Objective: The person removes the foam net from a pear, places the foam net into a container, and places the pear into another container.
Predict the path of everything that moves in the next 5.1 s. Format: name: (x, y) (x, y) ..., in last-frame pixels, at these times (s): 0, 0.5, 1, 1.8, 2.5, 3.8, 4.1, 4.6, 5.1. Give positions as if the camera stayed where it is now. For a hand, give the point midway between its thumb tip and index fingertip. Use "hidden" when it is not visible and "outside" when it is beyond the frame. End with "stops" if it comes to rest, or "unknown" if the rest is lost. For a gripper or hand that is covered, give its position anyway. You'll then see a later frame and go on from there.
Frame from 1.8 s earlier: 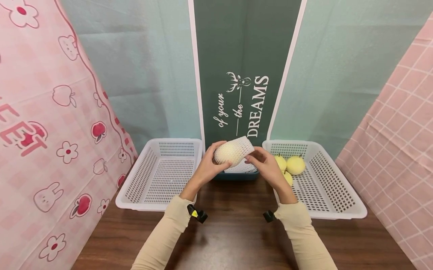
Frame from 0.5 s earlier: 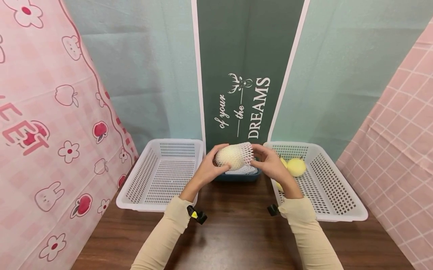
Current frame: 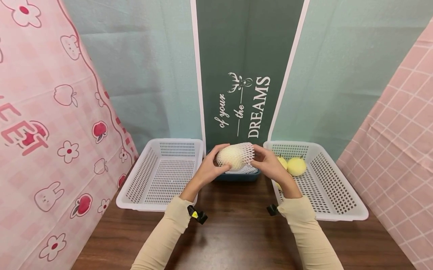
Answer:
yellow pear: (231, 157) (234, 157) (236, 157) (239, 155) (241, 155) (246, 154) (247, 154) (250, 154) (253, 154)

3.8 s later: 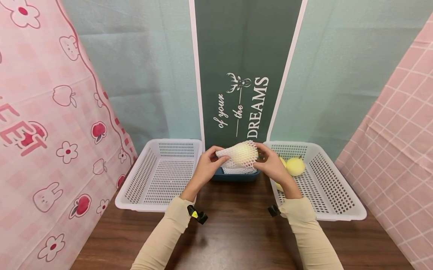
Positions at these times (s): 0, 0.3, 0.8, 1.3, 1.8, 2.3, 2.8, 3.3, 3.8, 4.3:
yellow pear: (244, 154) (246, 154) (249, 154) (251, 154) (255, 154) (259, 154) (263, 155) (270, 156) (278, 159) (286, 161)
right hand: (257, 155) (257, 154) (258, 154) (258, 154) (260, 153) (264, 153) (268, 154) (276, 154) (284, 156) (292, 158)

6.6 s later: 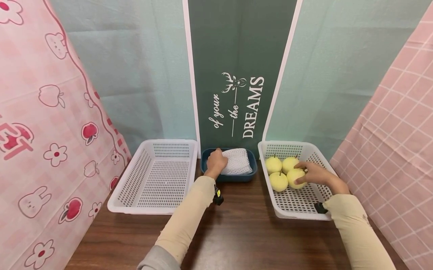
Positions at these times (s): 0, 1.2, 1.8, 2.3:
left hand: (227, 156) (233, 160) (239, 167) (240, 169)

